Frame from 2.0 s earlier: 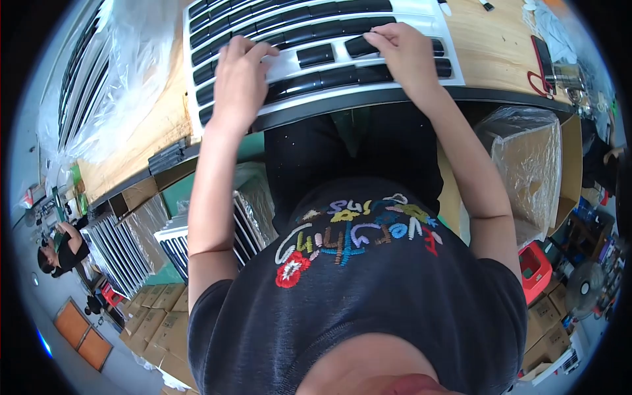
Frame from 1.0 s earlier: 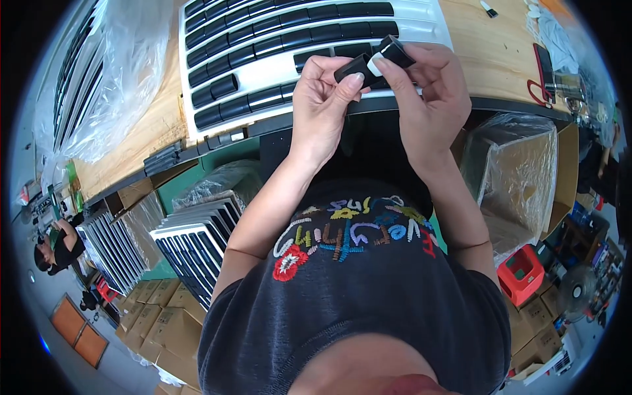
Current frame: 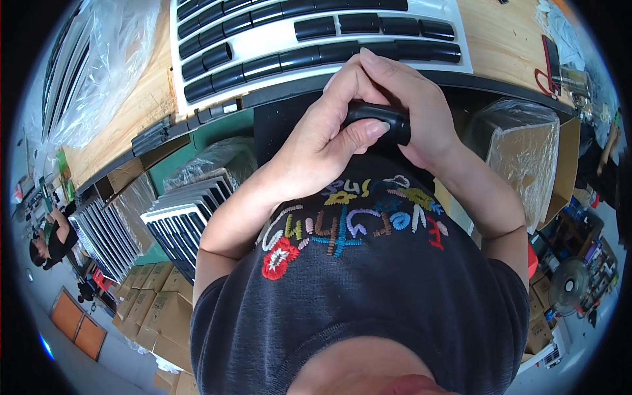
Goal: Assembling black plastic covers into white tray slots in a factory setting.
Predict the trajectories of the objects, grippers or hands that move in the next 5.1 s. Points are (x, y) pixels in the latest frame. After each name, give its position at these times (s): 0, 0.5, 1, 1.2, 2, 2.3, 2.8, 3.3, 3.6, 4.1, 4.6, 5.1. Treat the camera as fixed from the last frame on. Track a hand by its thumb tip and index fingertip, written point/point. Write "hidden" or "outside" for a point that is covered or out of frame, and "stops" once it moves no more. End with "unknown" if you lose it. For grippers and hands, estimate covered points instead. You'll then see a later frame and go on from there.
glossy black plastic cover: (358, 23) (358, 23) (358, 23) (358, 23) (358, 23) (358, 23) (358, 23) (339, 25) (318, 27) stops
glossy black plastic cover: (368, 118) (345, 99) (335, 96) (331, 98) (352, 125) (360, 117) (430, 38) (463, 26) (440, 23) stops
glossy black plastic cover: (216, 56) (216, 56) (216, 56) (216, 56) (216, 56) (216, 56) (217, 52) (217, 49) (200, 47) (341, 32) (355, 57) (378, 94)
glossy black plastic cover: (315, 29) (315, 29) (315, 29) (315, 29) (315, 29) (315, 29) (315, 29) (301, 30) (279, 34) stops
glossy black plastic cover: (400, 26) (400, 26) (400, 26) (400, 26) (400, 26) (400, 26) (400, 26) (378, 23) (357, 24) stops
glossy black plastic cover: (436, 31) (436, 31) (436, 31) (436, 31) (436, 31) (436, 31) (436, 31) (416, 24) (399, 21) stops
black and white plastic insert: (399, 126) (388, 93) (373, 85) (369, 84) (386, 129) (388, 120) hidden hidden hidden hidden hidden hidden
black and white plastic insert: outside outside outside outside outside hidden hidden hidden outside (428, 9) (392, 55) (413, 98)
left hand: (384, 127)/(386, 106) (362, 97)/(359, 86) (356, 94)/(354, 84) (355, 94)/(353, 82) (375, 123)/(380, 109) (376, 113)/(377, 102) (262, 52)/(264, 29) (221, 55)/(226, 46) (210, 40)/(198, 33) (340, 30)/(344, 18) (364, 57)/(368, 44) (391, 93)/(397, 80)
right hand: (378, 51)/(352, 79) (406, 57)/(388, 58) (377, 95)/(377, 75) (377, 94)/(377, 75) (401, 17)/(330, 74) (397, 31)/(336, 69) (446, 33)/(453, 26) (456, 25)/(462, 35) outside (437, 30)/(429, 16) (402, 62)/(385, 41) (397, 1)/(335, 39)

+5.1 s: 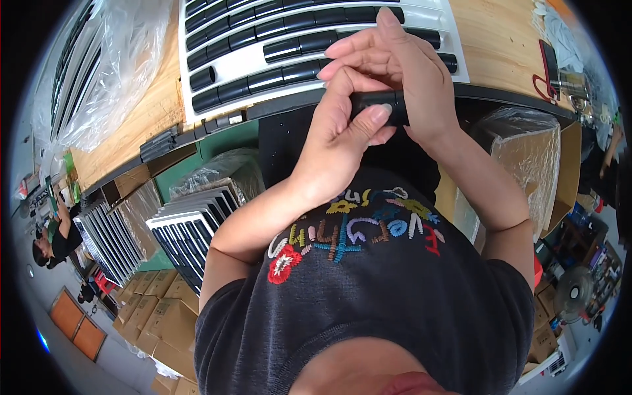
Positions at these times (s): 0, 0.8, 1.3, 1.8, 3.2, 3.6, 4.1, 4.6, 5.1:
glossy black plastic cover: (317, 42) (317, 42) (283, 48) (276, 47) stops
glossy black plastic cover: (427, 39) (427, 39) (393, 36) (371, 38) stops
glossy black plastic cover: (371, 107) (460, 40) (426, 38) (416, 39) hidden hidden hidden hidden (412, 36)
glossy black plastic cover: (202, 78) (201, 77) (247, 62) (317, 66) (429, 73) (424, 72) (425, 65) (456, 73) (474, 84)
glossy black plastic cover: (354, 39) (354, 39) (319, 44) (301, 47) stops
glossy black plastic cover: (392, 34) (392, 34) (357, 38) (336, 41) stops
handful of black and white inserts: hidden hidden hidden hidden hidden hidden hidden (481, 156) (548, 85)
left hand: (384, 104)/(390, 92) (197, 82)/(205, 72) (257, 62)/(236, 41) (334, 72)/(327, 55) (442, 76)/(454, 72) (432, 75)/(453, 73) (441, 70)/(451, 65) (458, 72)/(470, 70) (461, 89)/(478, 83)
right hand: (387, 16)/(332, 54) (470, 36)/(475, 40) (438, 36)/(442, 41) (428, 44)/(433, 49) (421, 116)/(429, 107) (419, 119)/(430, 110) (421, 128)/(429, 119) (470, 155)/(477, 152) (529, 84)/(541, 71)

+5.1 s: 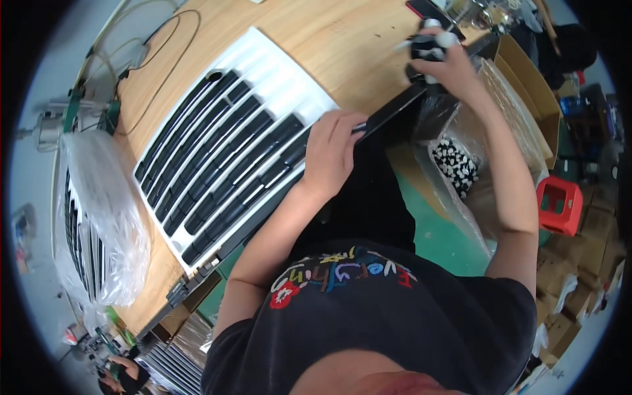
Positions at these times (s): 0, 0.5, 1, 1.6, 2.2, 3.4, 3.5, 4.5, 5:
glossy black plastic cover: (354, 128) (294, 183) (267, 169) (260, 171) (271, 201) (293, 122) stops
glossy black plastic cover: (263, 120) (263, 120) (263, 120) (263, 120) (263, 120) (265, 116) (264, 117) (264, 143) (258, 153)
handful of black and white inserts: (429, 49) (352, 48) (343, 60) stops
black and white plastic insert: hidden hidden (362, 78) (287, 159) (296, 189) hidden hidden hidden hidden
black and white plastic insert: hidden hidden hidden hidden hidden hidden hidden (325, 76) (290, 143)
left hand: (355, 135)/(361, 120) (304, 182)/(300, 171) (267, 168)/(268, 151) (272, 168)/(265, 153) (287, 196)/(283, 184) (269, 116)/(271, 108) (268, 116)/(269, 109) (265, 143)/(265, 129) (265, 154)/(258, 140)
right hand: (419, 64)/(421, 39) (361, 62)/(344, 27) (366, 80)/(372, 67) (292, 162)/(285, 148) (250, 146)/(250, 180) (312, 106)/(320, 102) (313, 104)/(322, 99) (320, 72)/(328, 68) (285, 146)/(295, 139)

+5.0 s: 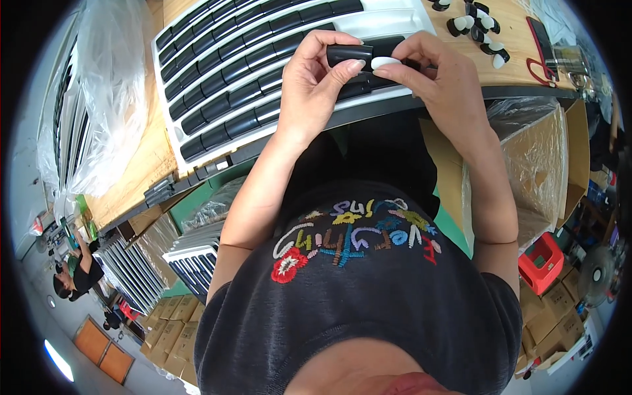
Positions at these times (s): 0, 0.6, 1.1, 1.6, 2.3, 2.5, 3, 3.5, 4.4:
glossy black plastic cover: (349, 56) (353, 72) (360, 100) (372, 108) (422, 42) (415, 42) stops
glossy black plastic cover: (318, 31) (318, 31) (318, 31) (318, 31) (326, 35) (323, 38) (389, 33) (499, 45) (477, 42)
black and white plastic insert: (395, 65) (384, 69) (391, 97) (395, 110) hidden hidden hidden hidden hidden
left hand: (359, 61)/(355, 43) (362, 75)/(363, 61) (370, 97)/(372, 83) (381, 111)/(376, 95) (319, 31)/(338, 19) (320, 36)/(334, 28) (382, 31)/(373, 28) (446, 22)/(455, 11) (454, 46)/(454, 35)
right hand: (388, 65)/(401, 65) (391, 26)/(393, 45) (377, 3)/(325, 55) (376, 36)/(336, 66) (436, 33)/(443, 37) (429, 30)/(437, 32) (432, 43)/(435, 33) (500, 43)/(504, 34) (477, 46)/(475, 29)

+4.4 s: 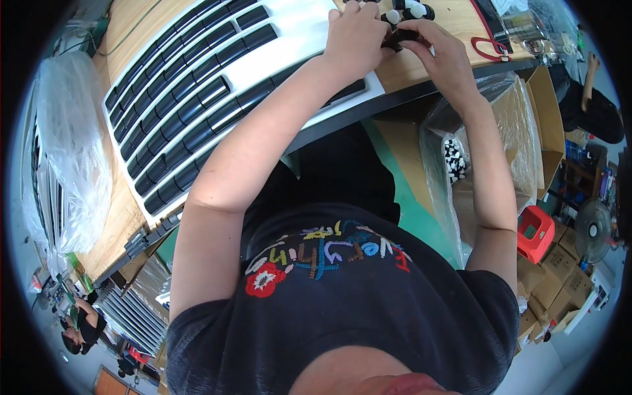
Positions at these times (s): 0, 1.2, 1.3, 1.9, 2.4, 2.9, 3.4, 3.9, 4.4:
glossy black plastic cover: (403, 37) (394, 48) (394, 49) (390, 50) (397, 41) (320, 32) (310, 36) (299, 41) (287, 47)
glossy black plastic cover: (215, 91) (215, 91) (215, 91) (215, 91) (215, 91) (214, 91) (371, 14) (390, 15) (386, 32)
left hand: (385, 45)/(383, 33) (387, 60)/(393, 45) (386, 61)/(392, 46) (395, 57)/(399, 46) (392, 49)/(391, 41) (215, 88)/(223, 77) (346, 23)/(342, 18) (350, 13)/(349, 2) (371, 27)/(380, 14)
right hand: (407, 40)/(402, 22) (392, 3)/(392, 5) (393, 4)/(392, 7) (394, 8)/(394, 12) (395, 13)/outside (334, 21)/(346, 16) (387, 13)/(382, 2) (398, 6)/(398, 1) (393, 28)/(391, 17)

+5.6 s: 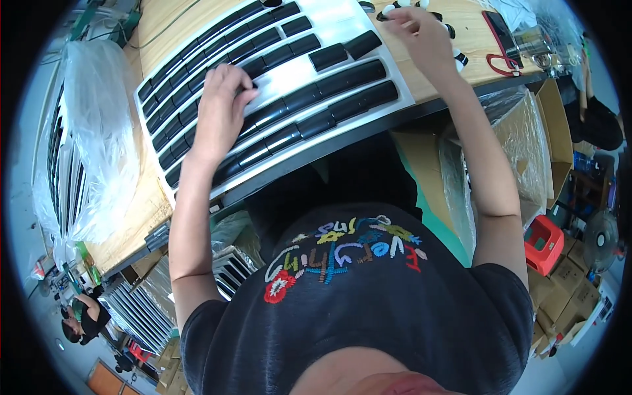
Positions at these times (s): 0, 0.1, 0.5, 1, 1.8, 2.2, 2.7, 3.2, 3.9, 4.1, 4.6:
glossy black plastic cover: (328, 57) (328, 57) (328, 57) (328, 57) (328, 57) (328, 57) (290, 75) (265, 81) stops
glossy black plastic cover: (362, 44) (362, 44) (362, 44) (362, 44) (362, 44) (362, 44) (323, 62) (302, 63) (302, 63) (302, 63) hidden
glossy black plastic cover: (243, 90) (296, 58) (392, 8) (391, 2) (415, 58) (415, 36) (353, 48) (341, 53) (321, 61) (321, 61) hidden
glossy black plastic cover: (210, 123) (210, 123) (210, 123) (210, 123) (210, 123) (210, 123) (218, 110) (407, 48) (436, 53) (432, 52) (408, 50)
left hand: (250, 90)/(246, 86) (290, 64)/(284, 65) (380, 14)/(382, 10) (338, 14)/(338, 14) (358, 21)/(361, 23) (291, 20)/(293, 13) (220, 122)/(224, 112) (383, 55)/(382, 51) (394, 42)/(401, 34) (430, 57)/(437, 46) (357, 47)/(361, 35)
right hand: (391, 24)/(395, 20) (361, 47)/(361, 42) (381, 5)/outside (395, 3)/outside (422, 62)/(417, 50) (424, 36)/(419, 22) (366, 44)/(380, 41) (418, 50)/(418, 38) (446, 55)/(441, 42) (437, 55)/(431, 44) (421, 44)/(417, 36)

